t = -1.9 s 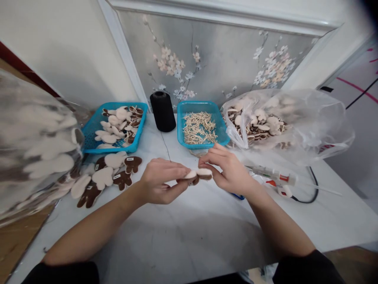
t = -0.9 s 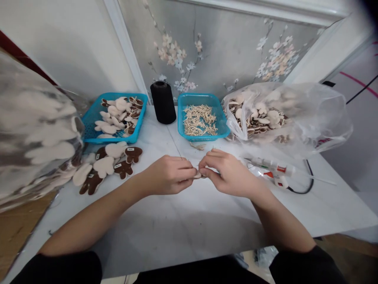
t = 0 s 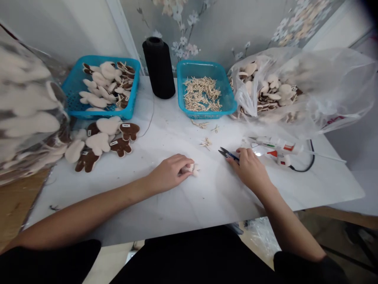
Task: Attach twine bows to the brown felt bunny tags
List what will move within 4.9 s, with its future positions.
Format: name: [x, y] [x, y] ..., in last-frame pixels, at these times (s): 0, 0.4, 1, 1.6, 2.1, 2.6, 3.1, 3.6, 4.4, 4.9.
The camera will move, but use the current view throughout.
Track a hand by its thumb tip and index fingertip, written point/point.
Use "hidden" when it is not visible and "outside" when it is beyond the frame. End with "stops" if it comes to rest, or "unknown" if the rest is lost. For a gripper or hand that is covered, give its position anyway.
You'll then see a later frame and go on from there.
small brown and cream felt bunny tag: [190, 168] [192, 167] [190, 169] [191, 170] [188, 172] [188, 172] [191, 170] [200, 148] [199, 155] [200, 155]
blue thread snips: [230, 155] [221, 161] [203, 172] [202, 170] [230, 154] [231, 155] [230, 154] [232, 156] stops
left hand: [191, 171]/[193, 164] [191, 170]/[195, 171] [191, 168]/[193, 170] [192, 169]/[194, 171] [92, 180]/[76, 194] [62, 194]/[50, 199] [184, 180]/[191, 171] [199, 150]/[195, 150] [197, 153]/[195, 159] [200, 155]/[199, 158]
right hand: [229, 157]/[237, 152] [222, 165]/[222, 161] [208, 175]/[204, 171] [206, 177]/[204, 171] [230, 160]/[229, 153] [232, 159]/[231, 151] [230, 164]/[230, 151] [199, 147]/[197, 145] [201, 156]/[201, 156] [203, 154]/[203, 157]

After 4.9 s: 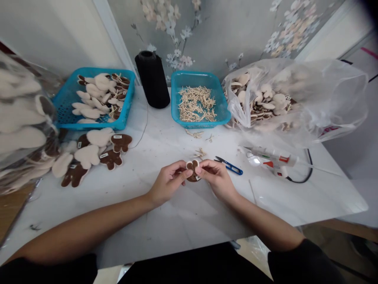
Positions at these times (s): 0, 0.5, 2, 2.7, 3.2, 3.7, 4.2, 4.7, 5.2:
small brown and cream felt bunny tag: [194, 170] [195, 171] [192, 170] [176, 151] [162, 143] [172, 138] [175, 134] stops
brown and cream felt bunny tag: [121, 142] [121, 142] [121, 142] [121, 142] [131, 159] [144, 183] [166, 185] [172, 181] [170, 183]
left hand: [193, 171]/[193, 173] [193, 173]/[192, 170] [190, 166]/[192, 168] [170, 148]/[171, 145] unknown
right hand: [196, 170]/[197, 172] [194, 171]/[196, 172] [193, 174]/[195, 171] [190, 177]/[192, 159] [187, 187]/[186, 167] [154, 146]/[158, 136] [170, 195]/[165, 192] [179, 191]/[173, 188] [178, 188]/[174, 189]

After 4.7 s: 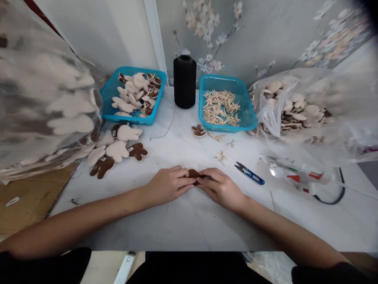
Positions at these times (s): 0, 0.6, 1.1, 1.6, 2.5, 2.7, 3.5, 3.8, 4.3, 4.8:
brown and cream felt bunny tag: [194, 176] [191, 178] [191, 178] [194, 180] [161, 164] [161, 171] [150, 154] [155, 167] [166, 158] [177, 157]
left hand: [192, 186]/[197, 183] [187, 185]/[191, 180] [178, 148]/[179, 142] [174, 114]/[178, 120] [151, 190]/[166, 180] [146, 169]/[157, 165] [157, 158]/[158, 160] [156, 152]/[159, 155] [169, 169]/[170, 169] [178, 147]/[177, 150]
right hand: [201, 187]/[194, 183] [200, 184]/[195, 184] [201, 180]/[198, 185] [207, 186]/[199, 188] [181, 165]/[172, 171] [177, 168]/[169, 174] [167, 155]/[164, 161] [171, 165]/[168, 171] [178, 162]/[171, 163] [182, 158]/[180, 158]

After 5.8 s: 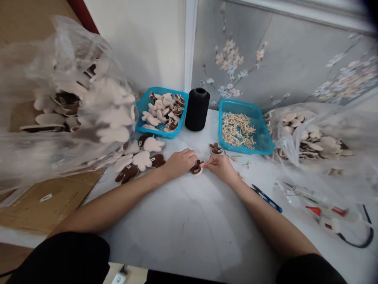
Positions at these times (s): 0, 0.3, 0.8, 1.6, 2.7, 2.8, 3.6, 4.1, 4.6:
brown and cream felt bunny tag: [197, 167] [198, 168] [194, 162] [220, 156] [259, 160] [259, 163] [263, 173] [270, 168] [278, 177]
black thread spool: [197, 109] [197, 109] [197, 109] [201, 107] [213, 104] stops
left hand: [194, 161]/[191, 163] [196, 159]/[191, 163] [198, 148]/[191, 157] [224, 161]/[217, 163] [257, 160]/[251, 161] [256, 164]/[251, 165] [253, 172]/[263, 176] [263, 183]/[278, 179] [264, 168]/[280, 181]
right hand: [201, 164]/[210, 168] [197, 165]/[203, 165] [196, 160]/[197, 161] [225, 156]/[224, 157] [281, 156]/[272, 160] [282, 154]/[272, 158] [270, 163]/[271, 167] [277, 161]/[274, 165] [296, 167]/[286, 169]

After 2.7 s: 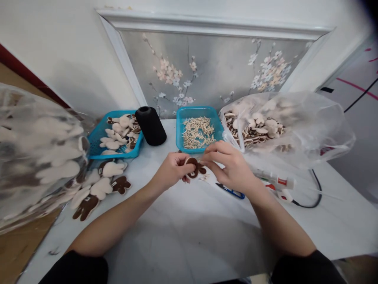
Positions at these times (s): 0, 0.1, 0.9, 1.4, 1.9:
brown and cream felt bunny tag: [194, 168] [195, 171] [191, 182] [193, 176] [195, 183]
left hand: [196, 168]/[192, 170] [197, 171]/[193, 173] [182, 182]/[190, 184] [187, 192]/[195, 185] [186, 178]/[195, 187]
right hand: [207, 161]/[202, 166] [207, 159]/[203, 164] [199, 169]/[201, 172] [199, 168]/[201, 171] [205, 171]/[204, 173]

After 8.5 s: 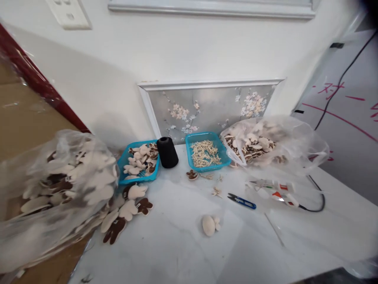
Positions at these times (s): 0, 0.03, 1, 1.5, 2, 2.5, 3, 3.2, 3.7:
brown and cream felt bunny tag: [210, 225] [210, 225] [201, 215] [201, 211] [202, 214] [202, 214] [203, 211] [204, 211] [200, 211]
blue thread snips: [242, 201] [242, 201] [242, 201] [235, 201] [229, 203] [213, 215] [211, 217] [211, 217] [227, 204]

